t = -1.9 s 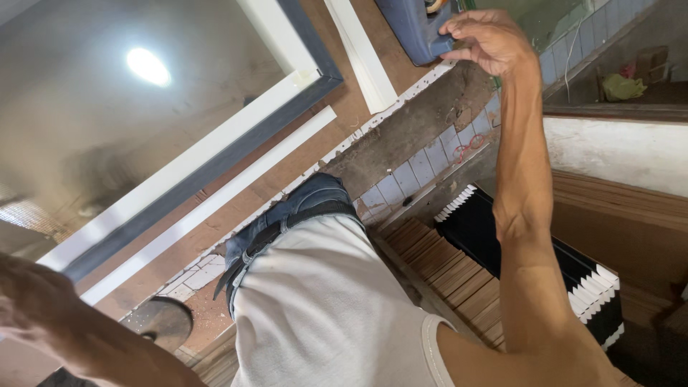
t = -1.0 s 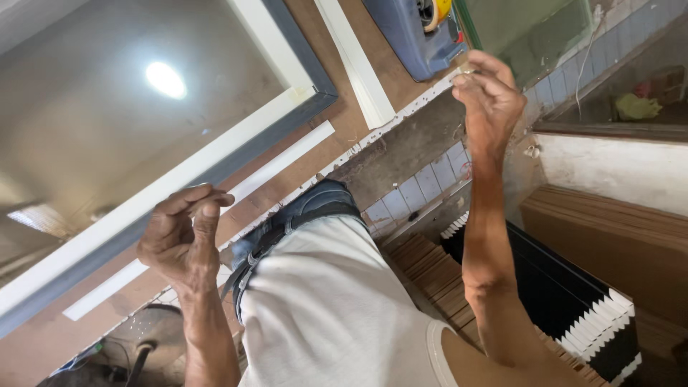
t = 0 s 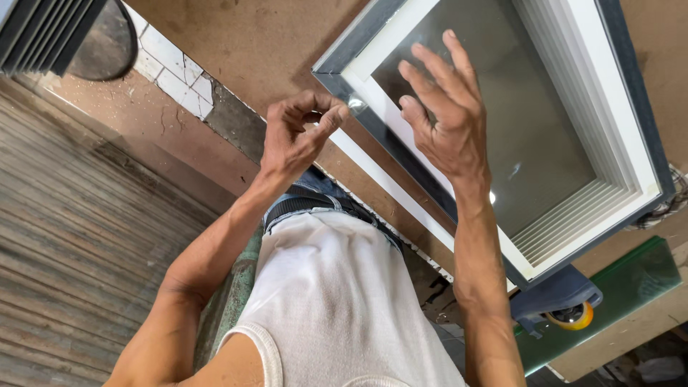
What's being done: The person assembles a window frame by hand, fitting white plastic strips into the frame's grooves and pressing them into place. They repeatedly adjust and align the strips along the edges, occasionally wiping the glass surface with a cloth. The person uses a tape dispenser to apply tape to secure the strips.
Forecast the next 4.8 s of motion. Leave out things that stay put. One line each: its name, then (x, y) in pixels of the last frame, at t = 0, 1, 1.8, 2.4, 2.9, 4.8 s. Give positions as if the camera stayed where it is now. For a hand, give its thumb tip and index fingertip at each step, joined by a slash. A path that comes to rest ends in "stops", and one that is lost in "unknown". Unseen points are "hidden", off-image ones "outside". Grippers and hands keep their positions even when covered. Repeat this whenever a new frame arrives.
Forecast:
small piece of clear tape: (354, 105) (363, 82) (363, 79) (370, 76) (434, 64) (434, 64)
left hand: (347, 114)/(344, 114) (357, 96)/(355, 102) (364, 86)/(357, 46) (375, 80)/(369, 42) (385, 39)/(381, 2) (512, 98)/(549, 93)
right hand: (403, 102)/(405, 70) (380, 104)/(389, 76) (378, 87)/(399, 73) (362, 96)/(408, 65) (485, 201)/(555, 180) outside

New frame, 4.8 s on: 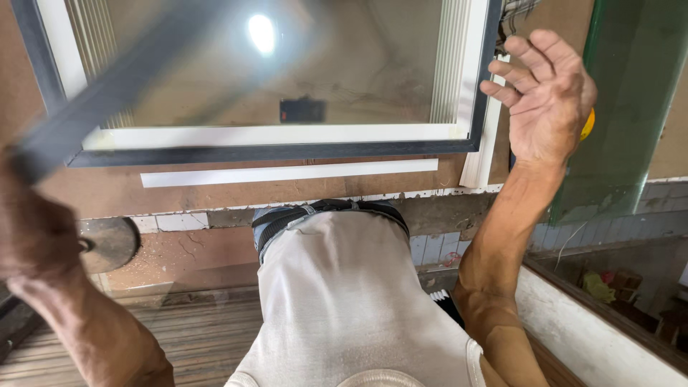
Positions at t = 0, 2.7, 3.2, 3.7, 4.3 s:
dark grey rectangular frame: (145, 65) (271, 58) stops
clear glass pane: hidden (595, 200) (608, 156) (358, 39) (286, 54)
left hand: (81, 140)/(82, 119) (406, 138)/(411, 113) unknown
right hand: (572, 72)/(540, 43) (599, 253)/(592, 260) outside/(686, 309) (575, 107)/(581, 93) (481, 90)/(491, 60)

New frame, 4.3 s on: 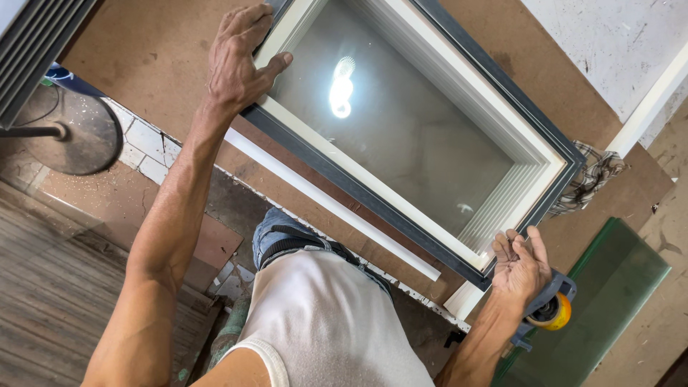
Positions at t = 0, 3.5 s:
clear glass pane: (403, 124) (364, 115)
plaid cloth: (586, 177) (602, 180)
left hand: (287, 64)/(269, 23) (247, 10)/(233, 16)
right hand: (517, 243)/(531, 228) (609, 178)/(612, 169)

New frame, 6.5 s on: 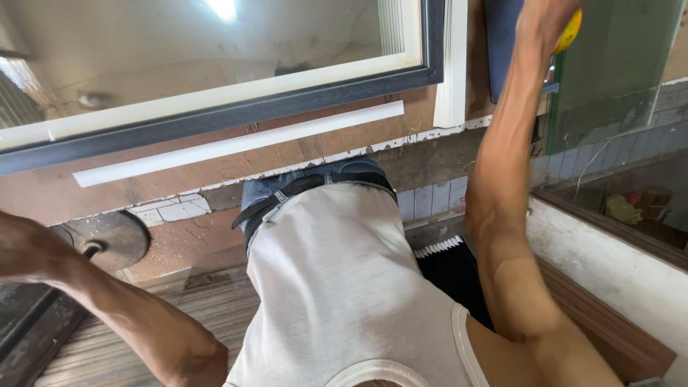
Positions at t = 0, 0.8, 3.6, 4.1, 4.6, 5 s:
long white plastic strip: (242, 143) (257, 141) outside stops
bundle of long white strips: hidden hidden outside outside outside (171, 162)
right hand: (494, 22)/(490, 21) (402, 120)/(410, 104) outside outside (353, 21)/outside (348, 143)/(330, 121)

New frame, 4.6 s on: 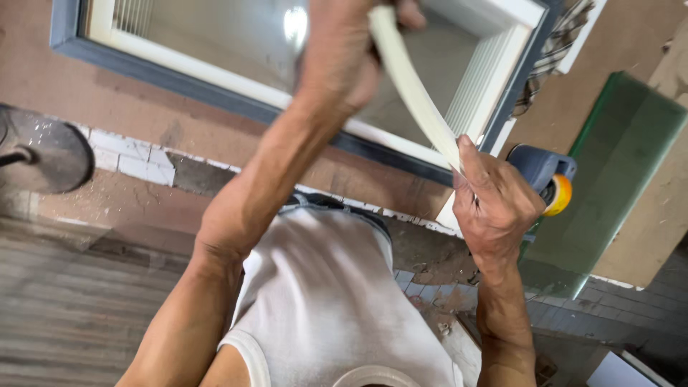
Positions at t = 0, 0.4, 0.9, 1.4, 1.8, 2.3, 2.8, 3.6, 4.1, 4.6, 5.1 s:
bundle of long white strips: (414, 91) (227, 159) (264, 151) (268, 158) stops
long white plastic strip: hidden hidden hidden (276, 156) (278, 153) (258, 180) (262, 132) (281, 112) (338, 139) (347, 151) (347, 151)
left hand: outside outside/(33, 90) (50, 79)/(66, 93) (334, 186)/(338, 167) (332, 185)/(337, 164) (286, 187)/(280, 184) unknown
right hand: (455, 162)/(465, 135) (385, 222)/(385, 203) (385, 196)/(395, 178) (391, 209)/(399, 197) (390, 199)/(396, 185) (400, 215)/(401, 212) (425, 174)/(430, 176) (429, 165)/(444, 157) (469, 211)/(482, 199) (537, 264)/(549, 253) (464, 211)/(486, 215)

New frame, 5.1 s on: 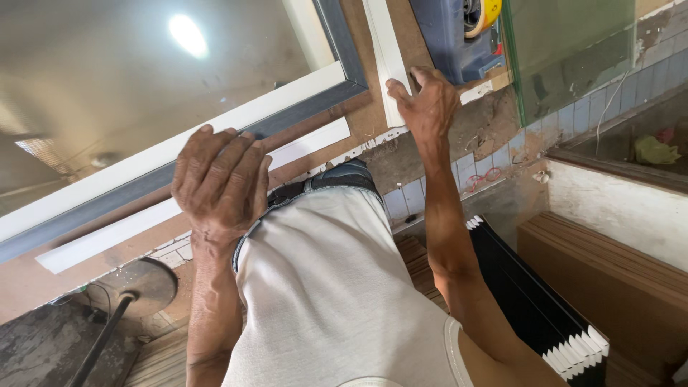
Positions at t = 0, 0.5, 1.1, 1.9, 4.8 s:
short white plastic strip: (385, 43) (395, 30) (406, 41) (412, 11) (300, 12)
short white plastic strip: hidden hidden hidden (389, 16) (383, 37)
left hand: (269, 153)/(262, 148) (243, 148)/(235, 147) (268, 148)/(260, 146) (377, 53)/(377, 57) outside
right hand: (388, 86)/(417, 69) (400, 82)/(417, 75) (418, 85)/(414, 85) (412, 82)/(408, 87) (478, 64)/(474, 55)

